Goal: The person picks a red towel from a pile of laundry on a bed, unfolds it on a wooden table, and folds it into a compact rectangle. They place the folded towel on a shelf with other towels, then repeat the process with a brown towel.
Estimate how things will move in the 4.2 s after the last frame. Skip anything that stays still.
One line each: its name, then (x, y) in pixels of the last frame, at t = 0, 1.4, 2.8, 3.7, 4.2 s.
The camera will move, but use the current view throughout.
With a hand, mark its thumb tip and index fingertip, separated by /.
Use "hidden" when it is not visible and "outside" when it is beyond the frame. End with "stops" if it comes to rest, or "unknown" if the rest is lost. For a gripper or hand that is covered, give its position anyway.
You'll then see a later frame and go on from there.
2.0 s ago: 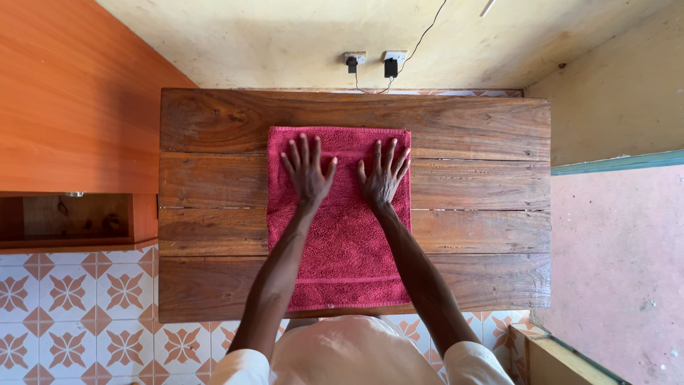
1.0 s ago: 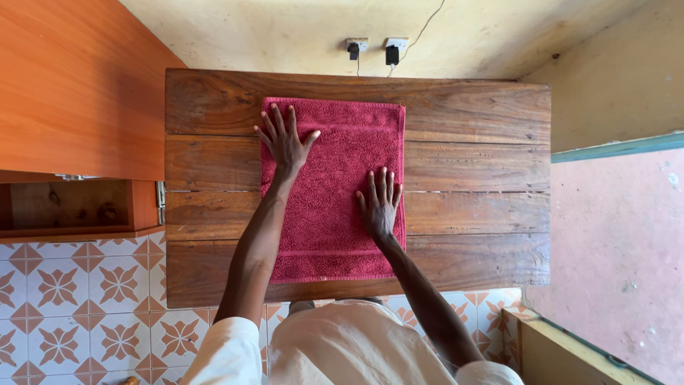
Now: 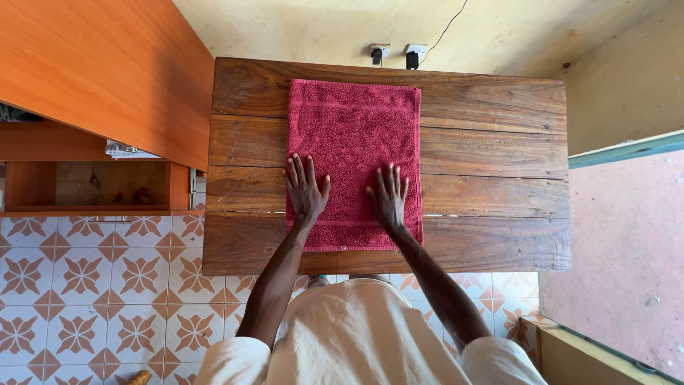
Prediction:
red towel: (354, 166) (349, 173) (353, 188) (360, 191) (360, 175)
left hand: (328, 175)/(307, 155) (317, 258)/(314, 236) (303, 271)/(305, 263) (291, 213)/(289, 209) (298, 143)/(298, 144)
right hand: (369, 186)/(381, 165) (388, 260)/(393, 240) (419, 262)/(416, 255) (440, 203)/(438, 199) (433, 156)/(436, 156)

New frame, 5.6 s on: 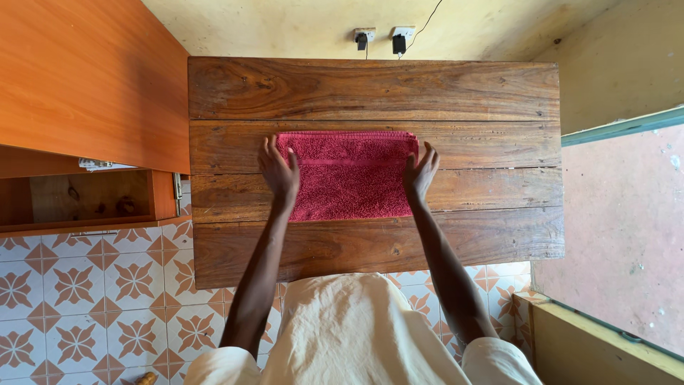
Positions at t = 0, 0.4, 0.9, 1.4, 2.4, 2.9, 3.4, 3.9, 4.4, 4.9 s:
red towel: (347, 175) (347, 199) stops
left hand: (289, 147)/(272, 134) (336, 183)/(336, 156) (340, 182)/(336, 157) (339, 182)/(337, 162) (315, 208)/(305, 186) (314, 215)/(305, 195) (353, 207)/(347, 185) (352, 207)/(347, 184) (329, 194)/(326, 176) (319, 183)/(305, 163)
right hand: (414, 153)/(426, 142) (346, 170)/(352, 150) (344, 171)/(349, 151) (350, 192)/(358, 173) (348, 204)/(354, 183) (348, 211)/(353, 190) (356, 209)/(361, 190) (363, 198)/(369, 180) (353, 194)/(357, 175) (354, 194)/(357, 174)

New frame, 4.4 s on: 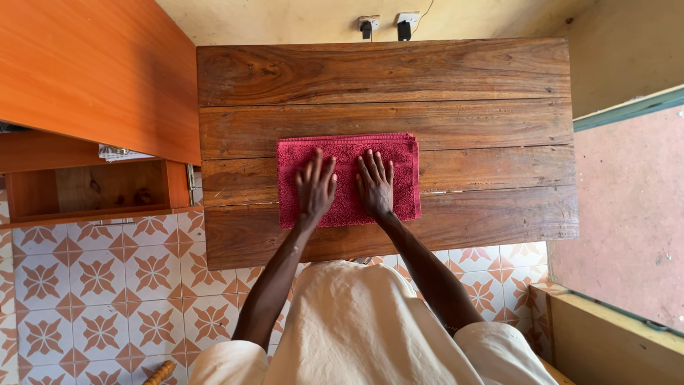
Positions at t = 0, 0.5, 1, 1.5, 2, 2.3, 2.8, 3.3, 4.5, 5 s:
red towel: (348, 180) (348, 180) (348, 180) (349, 181) (361, 186) (371, 185) (351, 191) (334, 190) stops
left hand: (335, 176)/(331, 158) (324, 165)/(310, 146) (355, 178)/(353, 157) (354, 179)/(352, 158) (369, 190)/(361, 163) (373, 223)/(366, 163) (372, 222)/(367, 164) (315, 175)/(316, 167) (310, 169)/(311, 172) (309, 168)/(310, 171)
right hand: (359, 175)/(362, 156) (360, 175)/(362, 156) (384, 167)/(395, 148) (405, 170)/(419, 172) (419, 174)/(414, 173) (423, 175)/(427, 162) (376, 202)/(376, 170) (342, 197)/(342, 171) (338, 189)/(347, 169) (322, 205)/(337, 177)

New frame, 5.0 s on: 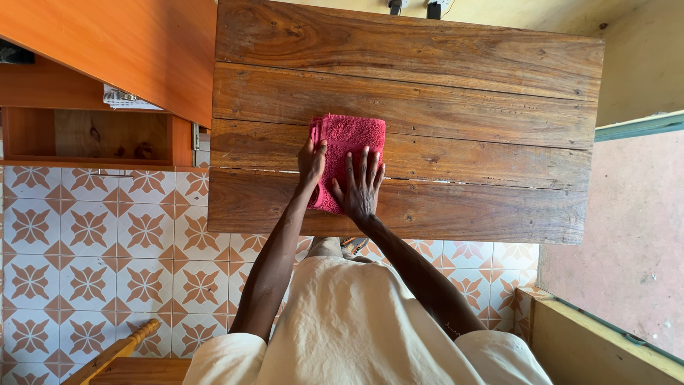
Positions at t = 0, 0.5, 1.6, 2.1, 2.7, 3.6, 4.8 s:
left hand: (323, 140)/(322, 144) (340, 145)/(312, 119) (339, 166)/(335, 147) (343, 169)/(335, 148) (340, 168)/(335, 148) (338, 168)/(335, 149) (299, 141)/(300, 143)
right hand: (332, 179)/(351, 152) (330, 181)/(351, 151) (357, 159)/(365, 139) (353, 156)/(364, 133) (355, 157)/(365, 135) (347, 181)/(356, 158) (344, 174)/(355, 150)

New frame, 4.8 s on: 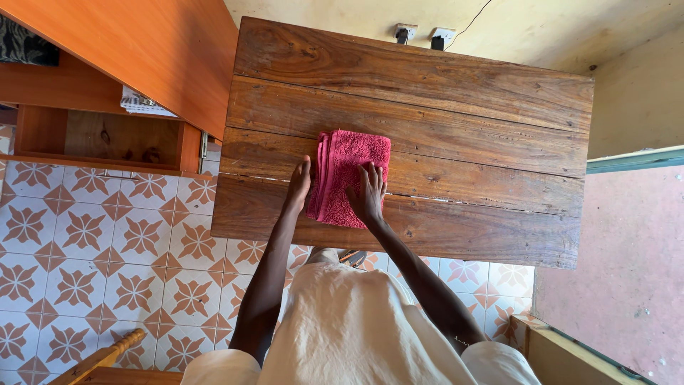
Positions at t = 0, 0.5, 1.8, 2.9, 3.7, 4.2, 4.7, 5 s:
red towel: (349, 179) (361, 171) (351, 166) (349, 163) (358, 90) outside outside outside
left hand: (307, 153)/(307, 155) (325, 147)/(342, 147) (337, 160)/(319, 152) (339, 161)/(326, 142) (329, 85)/(336, 65) outside outside outside
right hand: (348, 187)/(360, 165) (355, 161)/(362, 150) (380, 155)/(386, 151) (350, 164)/(373, 146) (395, 79)/(388, 75) outside outside outside

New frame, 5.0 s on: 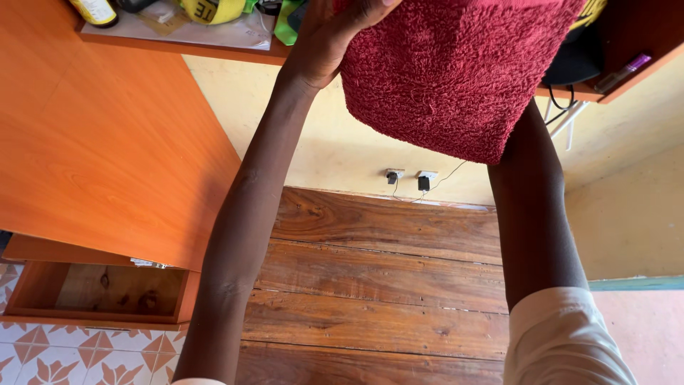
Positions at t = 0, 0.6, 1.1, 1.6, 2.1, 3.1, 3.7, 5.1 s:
red towel: (451, 66) (415, 108) (331, 241) (153, 366) outside (76, 283) (96, 249) (117, 231)
right hand: outside (517, 86)/(502, 37) (373, 219)/(410, 164) (183, 367)/(189, 291) outside/(99, 327) (71, 263)/(84, 241) (88, 232)/(90, 212) (114, 263)/(126, 240)

